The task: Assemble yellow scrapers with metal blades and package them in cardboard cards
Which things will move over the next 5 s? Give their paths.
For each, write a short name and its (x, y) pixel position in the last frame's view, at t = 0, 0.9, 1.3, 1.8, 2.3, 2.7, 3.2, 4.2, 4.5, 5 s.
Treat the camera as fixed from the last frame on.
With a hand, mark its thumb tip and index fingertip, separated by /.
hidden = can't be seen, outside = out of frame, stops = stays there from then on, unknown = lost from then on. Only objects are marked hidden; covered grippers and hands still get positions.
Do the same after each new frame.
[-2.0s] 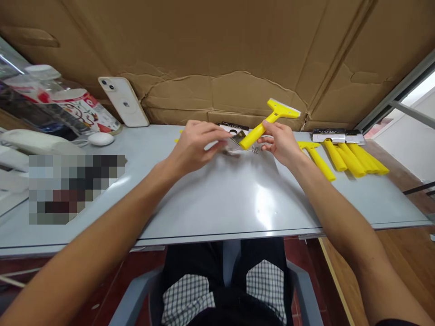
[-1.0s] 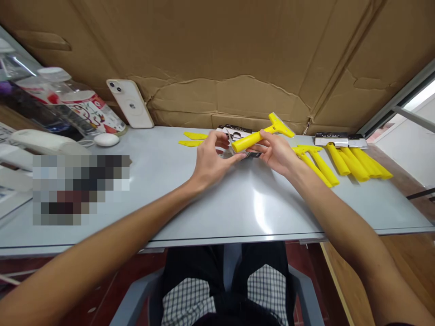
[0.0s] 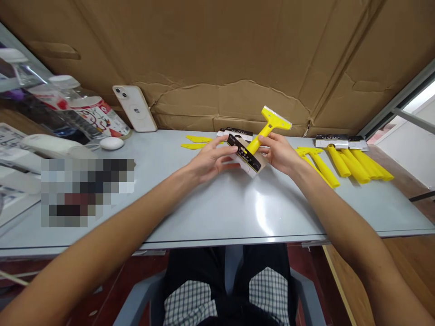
yellow scraper with blade: (264, 134) (257, 138) (253, 152) (239, 179) (240, 177) (244, 186) (247, 198) (244, 191) stops
black and white cardboard card: (245, 155) (247, 171) (249, 169) (245, 160) (233, 148) (233, 154) (242, 168) stops
left hand: (242, 149)/(240, 140) (252, 171)/(249, 164) (252, 165)/(249, 165) (247, 155)/(240, 150) (232, 144)/(223, 143) (234, 154)/(229, 147) (240, 170)/(244, 170) (225, 193)/(225, 175) stops
right hand: (254, 137)/(258, 137) (253, 137)/(256, 136) (262, 136)/(270, 131) (252, 149)/(254, 148) (235, 166)/(239, 145) (240, 174)/(236, 157) (250, 176)/(248, 173) (258, 188)/(262, 168) stops

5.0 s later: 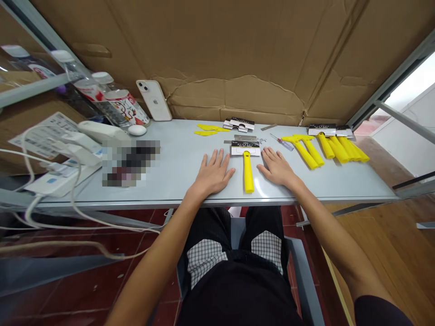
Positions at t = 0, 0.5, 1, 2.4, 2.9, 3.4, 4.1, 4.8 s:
yellow scraper with blade: (247, 168) (247, 165) (248, 158) (338, 150) (338, 152) (345, 147) stops
black and white cardboard card: (245, 149) (242, 147) (241, 152) (328, 130) (327, 128) (335, 131) stops
yellow scraper handle: (312, 149) (312, 149) (312, 149) (312, 149) (312, 149) (315, 151) (272, 133) (244, 147)
left hand: (233, 168)/(229, 155) (233, 168)/(228, 155) (233, 168)/(229, 155) (232, 169)/(227, 156) (232, 169)/(228, 156) (233, 169)/(228, 156) (244, 143)/(237, 128) (245, 133)/(241, 126)
right hand: (258, 165)/(261, 152) (248, 150)/(257, 146) (250, 159)/(248, 156) (331, 134)/(334, 133) (329, 131)/(336, 130) (309, 146)/(313, 140) (267, 133)/(270, 124) (246, 136)/(248, 130)

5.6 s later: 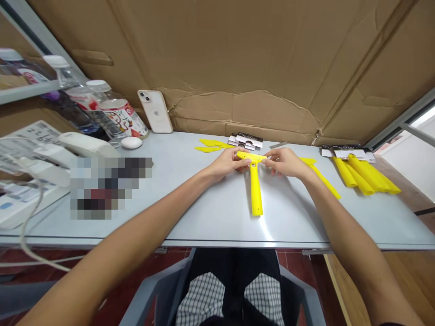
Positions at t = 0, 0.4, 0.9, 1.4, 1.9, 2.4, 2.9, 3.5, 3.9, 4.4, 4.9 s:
yellow scraper handle: (256, 183) (255, 184) (256, 185) (256, 185) (256, 185) (256, 186) (253, 196) stops
metal scraper blade: hidden hidden hidden hidden hidden hidden (254, 156) (253, 158) (252, 143) (257, 141) (258, 142)
left hand: (257, 163)/(251, 155) (257, 164)/(252, 158) (257, 165)/(252, 158) (257, 166)/(253, 158) (256, 165)/(253, 159) (255, 166)/(253, 160) (259, 177)/(256, 171) (250, 164)/(245, 159) (241, 144)/(241, 137) (246, 145)/(240, 139) (246, 145)/(241, 140)
right hand: (258, 163)/(262, 162) (285, 155)/(276, 153) (278, 160)/(271, 156) (282, 156)/(275, 155) (290, 155)/(284, 153) (290, 166)/(290, 161) (264, 156)/(264, 153) (263, 158)/(262, 157) (264, 149)/(264, 148) (276, 140)/(271, 140) (276, 139)/(272, 140)

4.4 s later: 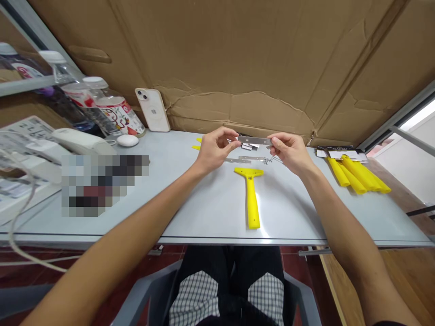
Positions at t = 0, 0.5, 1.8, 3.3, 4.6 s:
yellow scraper handle: (251, 196) (251, 196) (250, 183) (251, 181) (255, 180)
metal scraper blade: (254, 140) (254, 141) (249, 150) stops
left hand: (242, 143)/(237, 138) (242, 144)/(237, 139) (244, 156)/(238, 144) (240, 151)/(229, 143) (216, 142)/(216, 136)
right hand: (271, 139)/(267, 139) (271, 138)/(268, 140) (259, 153)/(261, 154) stops

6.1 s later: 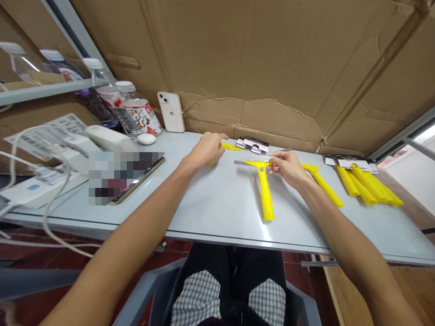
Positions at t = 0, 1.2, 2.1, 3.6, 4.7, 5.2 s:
yellow scraper handle: (264, 187) (265, 183) (266, 183) (266, 184) (270, 180) (259, 188)
yellow plastic clamp plate: (213, 161) (262, 156) (262, 158) (268, 158) (271, 151) (264, 165)
left hand: (222, 151)/(229, 142) (252, 151)/(249, 153) (251, 154)/(247, 154) (254, 156)/(255, 160) (261, 150)/(255, 156) (249, 161)/(250, 164)
right hand: (265, 160)/(268, 157) (267, 158)/(270, 156) (269, 159)/(269, 155) (267, 157)/(270, 154) (276, 151)/(276, 145) (283, 158)/(279, 160)

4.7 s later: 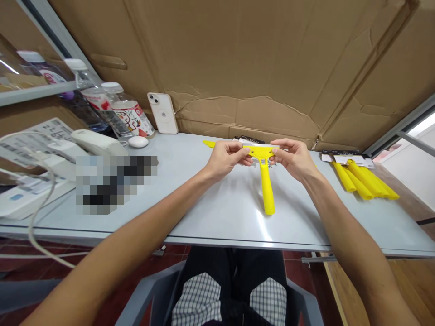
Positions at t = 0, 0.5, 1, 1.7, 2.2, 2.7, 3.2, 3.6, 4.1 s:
yellow scraper handle: (266, 179) (255, 187) (254, 191) (255, 191) (257, 194) (259, 197) (259, 197) (259, 197) (260, 190)
yellow plastic clamp plate: (261, 151) (255, 164) (256, 168) (256, 167) (258, 169) (255, 170) (257, 169) (257, 169) (260, 165)
left hand: (256, 149)/(250, 156) (245, 161)/(246, 164) (246, 163)/(249, 166) (246, 164)/(249, 166) (250, 165)/(251, 168) (253, 166)/(253, 171) (254, 166)/(253, 170) (254, 165)/(254, 169) (250, 160)/(252, 164)
right hand: (271, 150)/(271, 144) (279, 157)/(276, 158) (274, 165)/(268, 165) (272, 162)/(271, 166) (265, 159)/(263, 162) (254, 167)/(253, 169) (260, 162)/(255, 162) (263, 166)/(252, 168) (261, 162)/(258, 160)

